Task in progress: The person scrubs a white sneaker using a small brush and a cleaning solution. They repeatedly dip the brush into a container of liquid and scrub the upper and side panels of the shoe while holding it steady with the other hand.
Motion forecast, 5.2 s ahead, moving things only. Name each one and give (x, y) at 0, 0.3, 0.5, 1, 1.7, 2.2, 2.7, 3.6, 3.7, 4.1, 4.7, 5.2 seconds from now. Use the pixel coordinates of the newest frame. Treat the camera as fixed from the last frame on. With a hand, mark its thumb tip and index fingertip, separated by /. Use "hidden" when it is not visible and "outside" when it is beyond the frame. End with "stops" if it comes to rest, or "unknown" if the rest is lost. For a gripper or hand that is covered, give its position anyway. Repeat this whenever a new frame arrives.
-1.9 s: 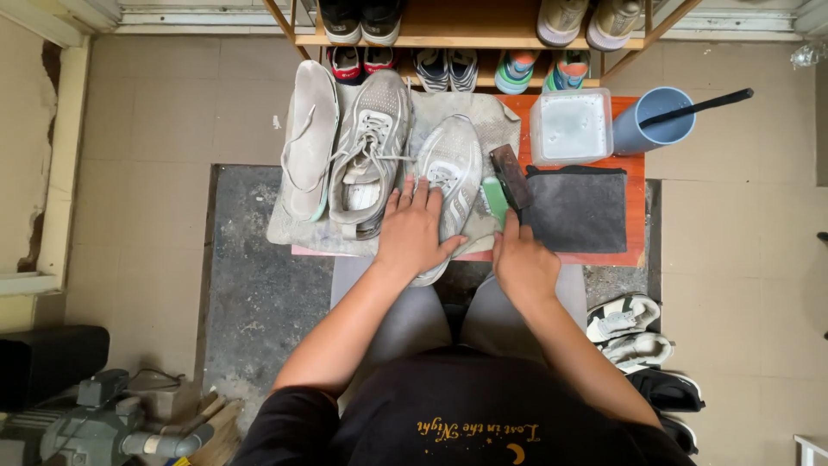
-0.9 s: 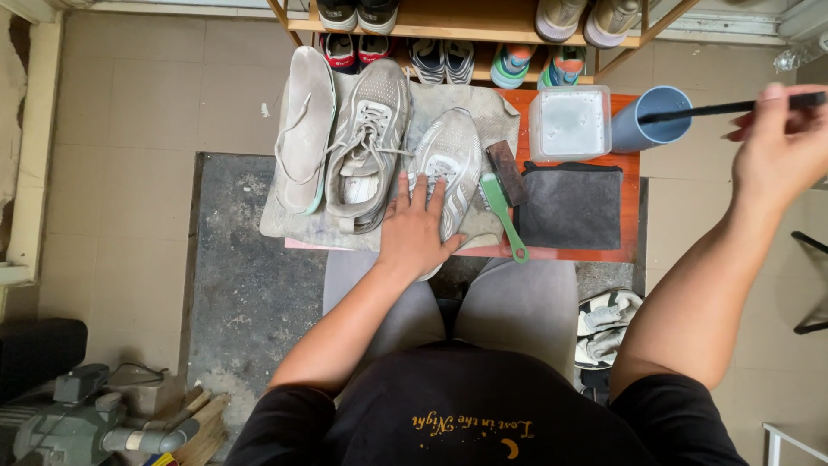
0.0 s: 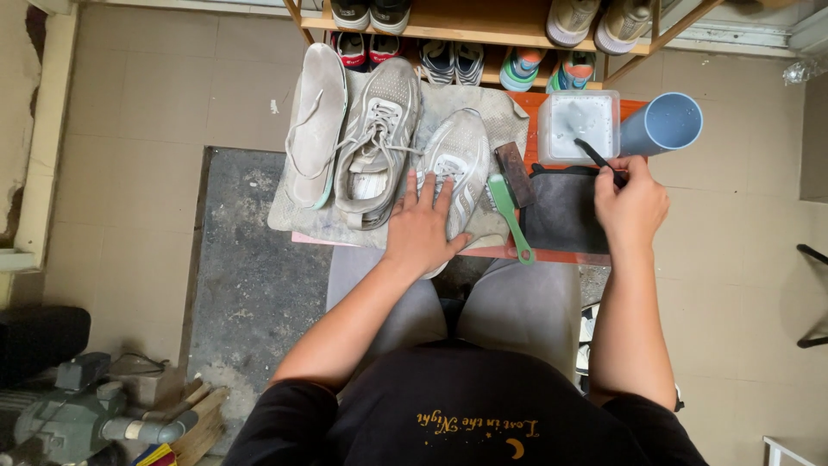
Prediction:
slim black brush: (599, 159) (605, 154) (603, 162) (596, 159) (466, 176) (486, 142) (489, 137) (487, 123) (473, 127) (478, 114) (464, 127) (504, 115)
left hand: (468, 240)/(447, 183) (467, 239)/(446, 184) (466, 239)/(446, 184) (467, 240)/(446, 183) (464, 237)/(447, 184) (464, 236)/(447, 182) (464, 237)/(448, 184) (464, 212)/(447, 172) stops
right hand: (609, 171)/(614, 171) (625, 171)/(619, 166) (616, 190)/(613, 179) (615, 187)/(606, 176) (472, 180)/(488, 183) (491, 147)/(512, 159) (494, 138)/(517, 157) (467, 118)/(513, 131) (447, 128)/(493, 133) (449, 109)/(494, 117) (438, 126)/(470, 129) (479, 109)/(515, 120)

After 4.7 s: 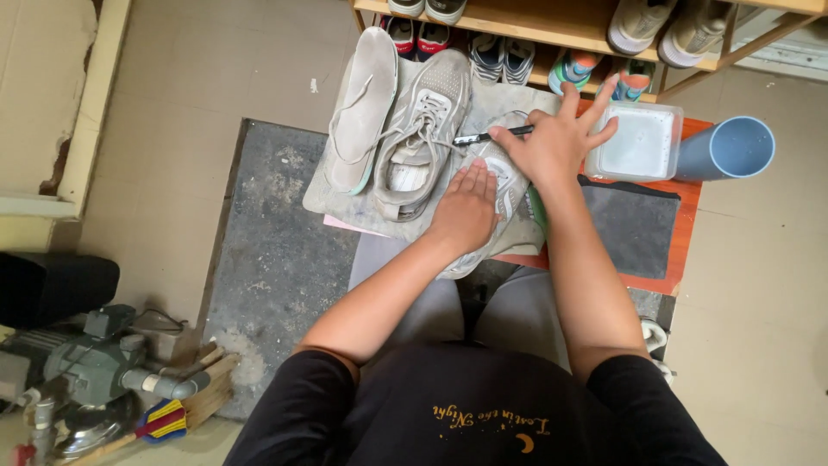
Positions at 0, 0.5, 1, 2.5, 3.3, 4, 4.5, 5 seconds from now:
white sneaker: (498, 186) (499, 186) (501, 187) (510, 193) (505, 209) (506, 207) (504, 204) (502, 201)
slim black brush: (517, 132) (562, 124) (543, 130) (562, 148) (569, 167) (572, 164) (590, 120) (554, 134)
left hand: (502, 214)/(493, 174) (503, 213)/(493, 174) (501, 216)/(493, 175) (519, 237)/(515, 220) (519, 202)/(518, 129) (516, 194)/(514, 123) (512, 187)/(493, 114) (507, 181)/(492, 133)
right hand: (491, 128)/(522, 134) (537, 115)/(572, 130) (523, 126)/(554, 137) (501, 188)/(547, 180) (581, 183)/(576, 197) (551, 160)/(598, 169) (560, 124)/(603, 124) (525, 149)/(555, 141)

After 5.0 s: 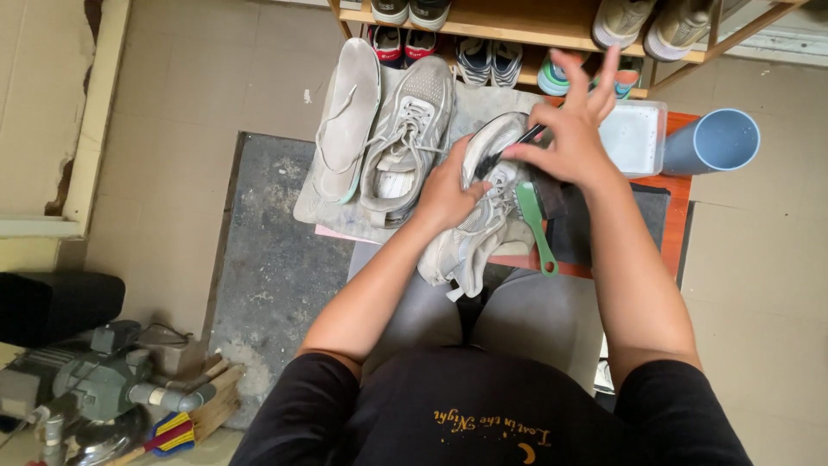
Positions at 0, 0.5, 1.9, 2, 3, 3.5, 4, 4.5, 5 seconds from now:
slim black brush: (530, 133) (552, 118) (534, 134) (559, 117) (574, 131) (580, 129) (579, 126) (559, 116) (588, 101)
left hand: (488, 182)/(472, 135) (486, 179)/(472, 129) (489, 182)/(473, 128) (490, 182)/(474, 128) (499, 192)/(479, 138) (498, 192)/(481, 141) (502, 188)/(486, 139) stops
right hand: (501, 149)/(533, 139) (527, 129)/(558, 119) (507, 137)/(543, 139) (531, 115)/(564, 129) (551, 122)/(588, 144) (556, 120)/(594, 144) (556, 119)/(592, 144) (522, 117)/(569, 124) (546, 100)/(586, 108)

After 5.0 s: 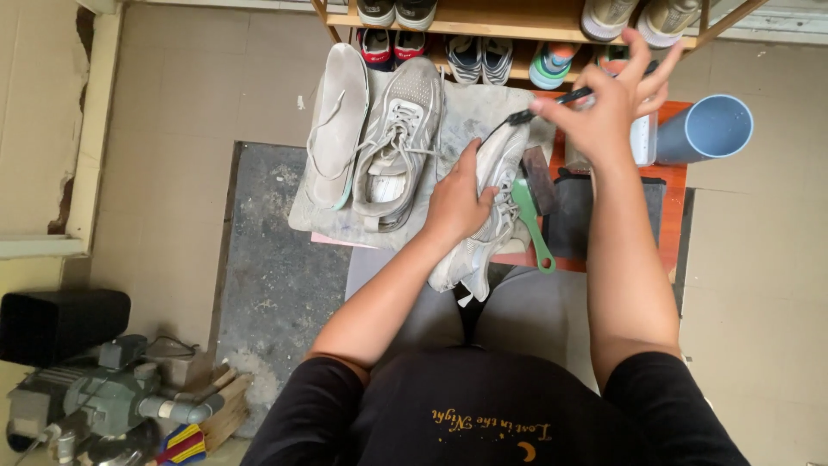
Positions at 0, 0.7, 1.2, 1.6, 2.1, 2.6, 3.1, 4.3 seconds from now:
white sneaker: (488, 207) (475, 201) (477, 188) (477, 190) (478, 190) (475, 192) (488, 201) (492, 203)
slim black brush: (576, 96) (645, 146) (632, 157) (620, 158) (620, 153) (633, 151) (566, 152) (569, 121)
left hand: (495, 187)/(477, 139) (485, 178)/(451, 118) (508, 241)/(485, 168) (498, 250)/(494, 175) (500, 254)/(498, 178) (508, 245)/(497, 177) (526, 256)/(503, 184) (519, 239)/(487, 183)
right hand: (534, 96)/(574, 102) (654, 161)/(661, 158) (636, 169)/(636, 161) (627, 169)/(624, 164) (628, 162)/(624, 155) (642, 160)/(638, 152) (569, 157)/(567, 148) (542, 109)/(575, 137)

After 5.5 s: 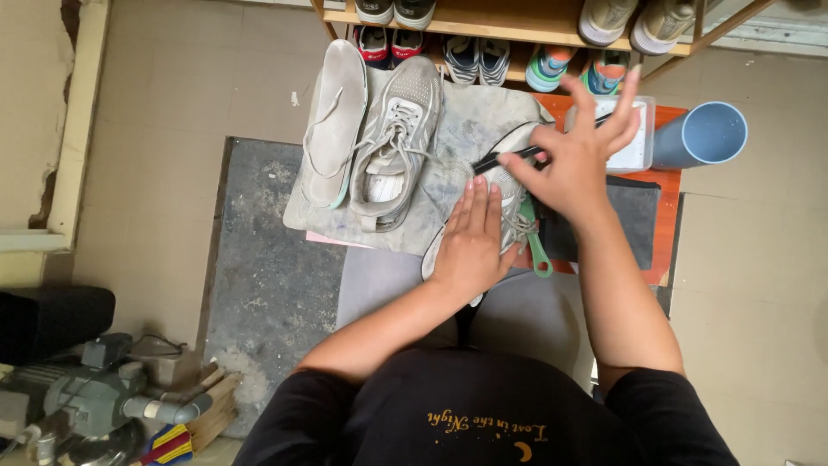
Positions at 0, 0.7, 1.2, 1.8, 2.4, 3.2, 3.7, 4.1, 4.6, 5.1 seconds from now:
slim black brush: (533, 151) (536, 156) (578, 131) (576, 137) (546, 151) (572, 130) (583, 136) (571, 142) (570, 145) (547, 154)
right hand: (501, 149)/(543, 164) (502, 149)/(544, 166) (554, 117)/(586, 151) (552, 124)/(581, 151) (512, 143)/(548, 163) (543, 117)/(570, 130) (565, 124)/(593, 165) (552, 133)/(586, 167) (549, 138)/(581, 165) (523, 155)/(562, 165)

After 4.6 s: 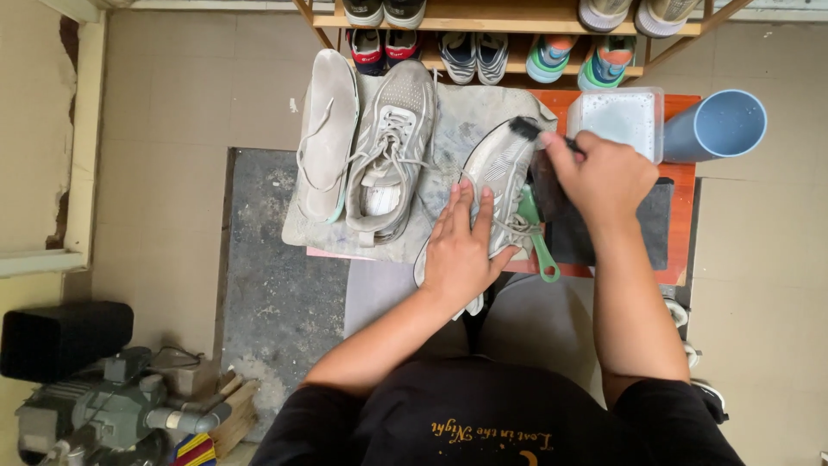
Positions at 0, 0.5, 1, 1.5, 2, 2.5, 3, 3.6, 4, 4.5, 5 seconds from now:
slim black brush: (569, 144) (545, 154) (560, 137) (555, 146) (535, 161) (558, 136) (551, 148) (531, 160) (552, 126) (520, 145) (560, 107)
right hand: (547, 137)/(582, 164) (519, 157)/(561, 165) (533, 134)/(577, 148) (529, 144)/(570, 153) (505, 165)/(550, 170) (531, 138)/(572, 153) (522, 149)/(566, 160) (499, 169)/(543, 164) (512, 135)/(569, 133) (488, 167)/(525, 160) (517, 109)/(550, 112)

